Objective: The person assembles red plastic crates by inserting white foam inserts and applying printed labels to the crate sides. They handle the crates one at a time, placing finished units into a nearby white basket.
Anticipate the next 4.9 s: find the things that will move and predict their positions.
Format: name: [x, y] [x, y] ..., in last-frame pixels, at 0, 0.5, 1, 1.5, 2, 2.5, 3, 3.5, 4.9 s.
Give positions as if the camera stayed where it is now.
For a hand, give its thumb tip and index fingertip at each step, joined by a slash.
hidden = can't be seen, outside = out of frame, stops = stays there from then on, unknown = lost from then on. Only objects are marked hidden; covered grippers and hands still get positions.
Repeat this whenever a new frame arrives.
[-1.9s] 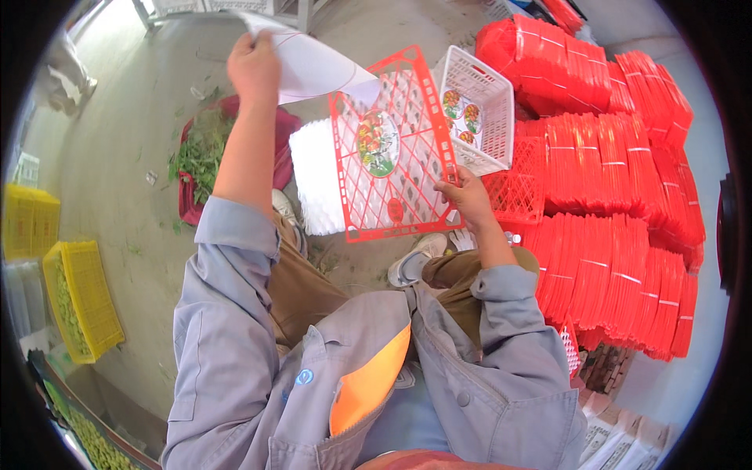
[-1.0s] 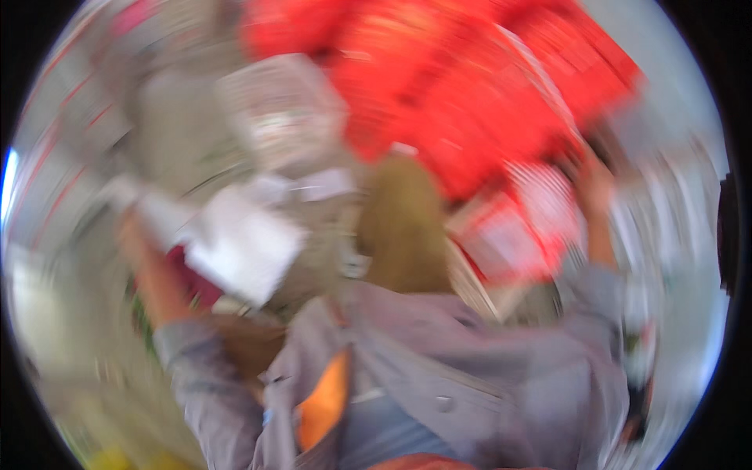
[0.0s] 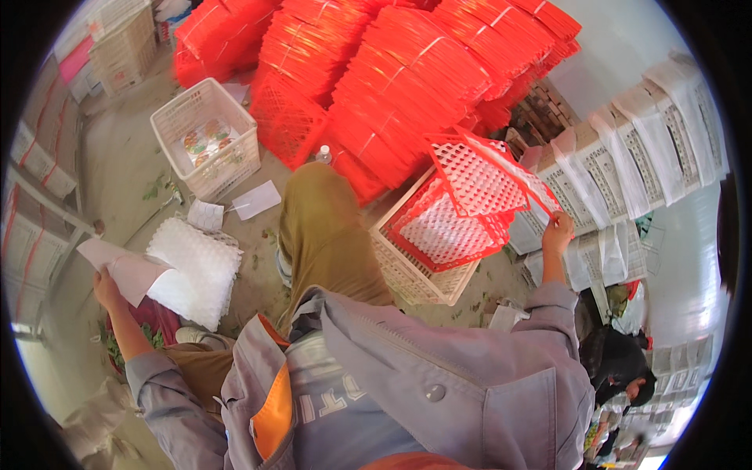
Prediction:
red lattice crate lid with foam liner: [508, 170] [449, 157] stops
sheet of large oval fruit labels: [123, 268] [134, 271] [129, 265] [161, 285] [149, 270] [164, 260] [164, 249] [154, 246] [131, 268]
left hand: [102, 264]/[102, 265] [112, 267]/[112, 266] [110, 257]/[110, 256] [140, 273]/[138, 274] [143, 263]/[143, 264] [153, 255]/[154, 256] [149, 244]/[155, 242] [137, 244]/[144, 236] [103, 268]/[106, 268]
right hand: [553, 221]/[554, 215] [502, 155]/[503, 150] [432, 91]/[430, 87] [239, 233]/[234, 230] [218, 244]/[212, 237] [224, 248]/[218, 239] [210, 234]/[205, 213] [197, 209]/[199, 212] [278, 141]/[280, 133]

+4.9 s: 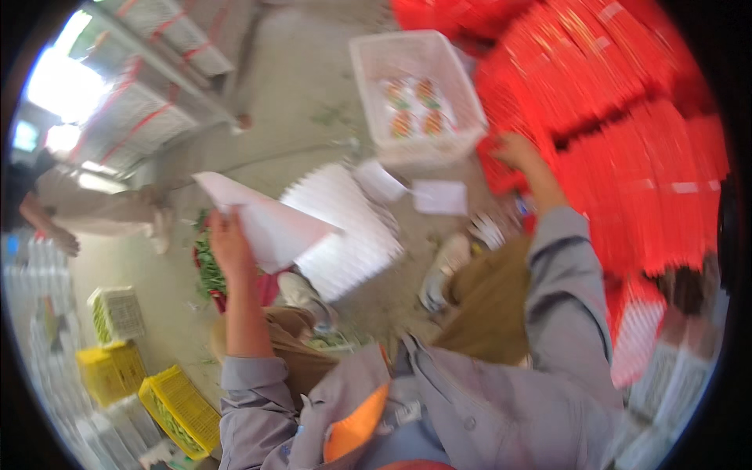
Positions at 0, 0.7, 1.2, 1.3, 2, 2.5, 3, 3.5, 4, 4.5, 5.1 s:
sheet of large oval fruit labels: [270, 223] [280, 204] [257, 211] [259, 215] [207, 261] [215, 241] [216, 280] [266, 240] [335, 224] [332, 260] [326, 256]
red lattice crate lid: [511, 129] [516, 149] [525, 81] [535, 92] [343, 219] [350, 220] [333, 234] stops
large oval fruit label: hidden hidden hidden hidden hidden hidden hidden [281, 185] [311, 193] [283, 211] [286, 209]
left hand: [231, 210]/[236, 207] [266, 200]/[269, 199] [226, 204]/[225, 205] [210, 204]/[214, 201] [156, 264]/[157, 256] [169, 240]/[173, 232] [174, 270]/[187, 236] [188, 240]/[196, 215] [293, 237]/[296, 225] [311, 237]/[317, 231] [305, 249]/[312, 238]
right hand: [497, 156]/[500, 146] [537, 157]/[546, 151] [573, 127]/[580, 131] [595, 128]/[592, 125] [408, 251]/[403, 238] [409, 252]/[406, 244] [323, 216]/[330, 200] [327, 200]/[318, 188] [355, 163]/[355, 138] [321, 234]/[312, 219] [325, 226]/[317, 220]

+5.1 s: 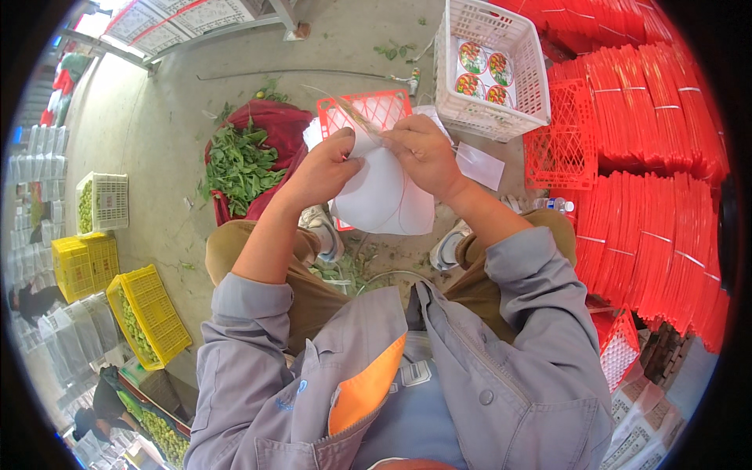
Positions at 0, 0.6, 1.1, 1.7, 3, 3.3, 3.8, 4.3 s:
sheet of large oval fruit labels: [378, 176] [320, 122] [246, 140] [254, 144] [220, 84] [253, 90] [411, 116] [573, 153]
large oval fruit label: [353, 114] [396, 84] [376, 126] [384, 124] [373, 150] [376, 159] [373, 154] [371, 150]
left hand: [357, 162]/[367, 153] [272, 140]/[287, 115] [231, 124]/[234, 104] [240, 123]/[245, 98] [255, 121]/[256, 108] [292, 108]/[294, 86] [345, 110]/[360, 82] [381, 165]/[383, 135]
right hand: [390, 145]/[384, 135] [449, 85]/[439, 86] [399, 153]/[398, 146] [398, 137]/[400, 129] [378, 174]/[374, 160] [384, 174]/[377, 160] [505, 99]/[465, 98] [600, 167]/[603, 167]

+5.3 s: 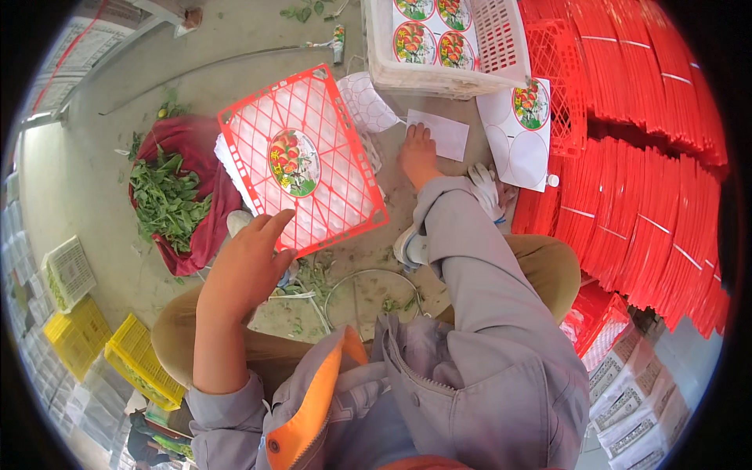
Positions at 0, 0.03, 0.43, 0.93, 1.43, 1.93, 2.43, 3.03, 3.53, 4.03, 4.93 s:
empty white sticker backing sheet: [438, 135] [438, 135] [420, 141] [382, 183] [389, 119] [379, 95] stops
sheet of small red oval stickers: hidden hidden hidden hidden hidden hidden hidden hidden outside outside [248, 217]
left hand: [289, 253]/[287, 213] [287, 256]/[286, 216] [289, 238]/[282, 193] [335, 241]/[328, 182] [291, 252]/[286, 211] [299, 263]/[296, 219] [296, 243]/[294, 203] [298, 256]/[293, 212] [295, 258]/[288, 211] [295, 247]/[281, 195] [251, 216]/[256, 220]
right hand: [408, 148]/[416, 128] [408, 150]/[417, 130] [446, 119]/[442, 121] [465, 117]/[458, 110] [415, 105]/[415, 101] [444, 34]/[450, 20] [431, 35]/[433, 22] outside outside outside [263, 238]/[243, 219]

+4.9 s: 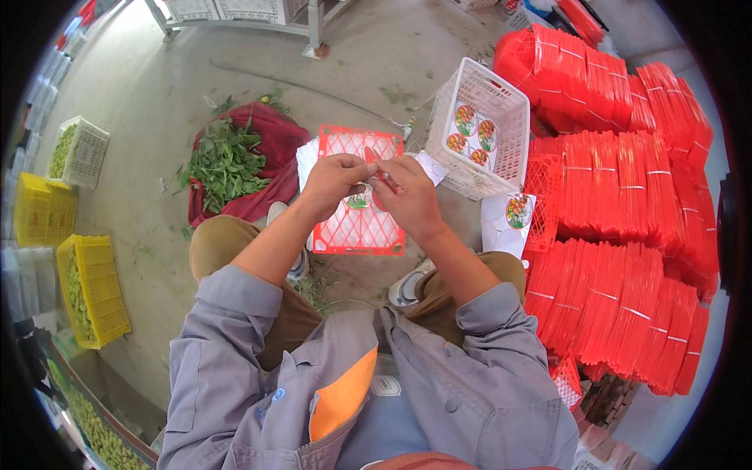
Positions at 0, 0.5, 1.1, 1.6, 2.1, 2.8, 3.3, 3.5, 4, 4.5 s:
sheet of small red oval stickers: [374, 167] [378, 156] [385, 169] [380, 159] [373, 171] [365, 156] [377, 155] [365, 150] [385, 168] [376, 133]
left hand: [373, 169]/[371, 174] [377, 166]/[373, 166] [380, 174]/[376, 174] [379, 173]/[377, 170] [377, 177]/[376, 176] [379, 179]/[378, 180] [371, 163]/[376, 167] [379, 169]/[381, 173] [383, 179]/[383, 176] [345, 143]/[343, 146]
right hand: [375, 182]/[377, 163] [390, 167]/[387, 159] [390, 175]/[389, 168] [387, 177]/[387, 165] [383, 178]/[383, 172] [383, 179]/[379, 175] [388, 176]/[388, 166] [389, 173]/[390, 164] [394, 174]/[394, 171] [412, 155]/[402, 155]

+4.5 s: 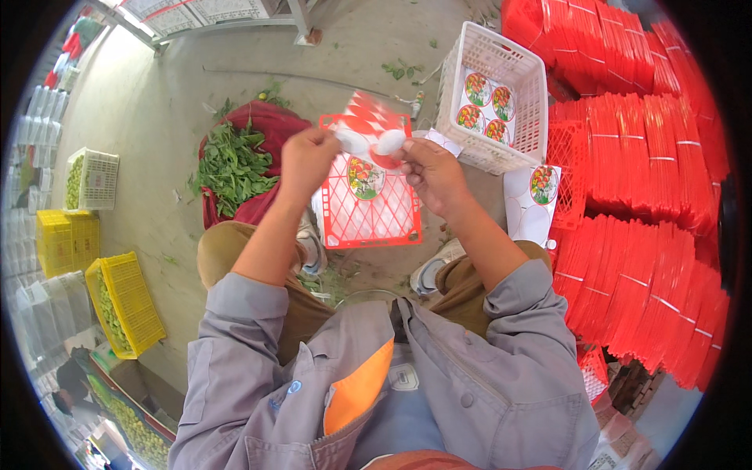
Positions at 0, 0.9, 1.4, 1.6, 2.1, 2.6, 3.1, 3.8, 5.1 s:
sheet of small red oval stickers: [367, 123] [294, 118] [297, 121] [297, 121] [298, 106] [391, 131] [386, 136] [373, 123] [350, 105]
small red oval sticker: [389, 142] [374, 129] [374, 130] [373, 129] [366, 126] stops
small red oval sticker: hidden hidden hidden hidden hidden [416, 153] [412, 141] [410, 150] [387, 213]
left hand: [333, 140]/[334, 143] [271, 119]/[277, 127] [275, 124]/[281, 128] [277, 124]/[282, 128] [292, 120]/[297, 122] [384, 161]/[387, 149] [404, 155]/[398, 162] [397, 161]/[391, 158] [331, 125]/[334, 111]
right hand: [409, 143]/[399, 144] [378, 133]/[378, 131] [375, 135]/[374, 132] [376, 130]/[375, 126] [375, 123]/[375, 115] [413, 161]/[419, 120] [412, 162]/[413, 149] [417, 162]/[416, 157] [389, 223]/[391, 219]

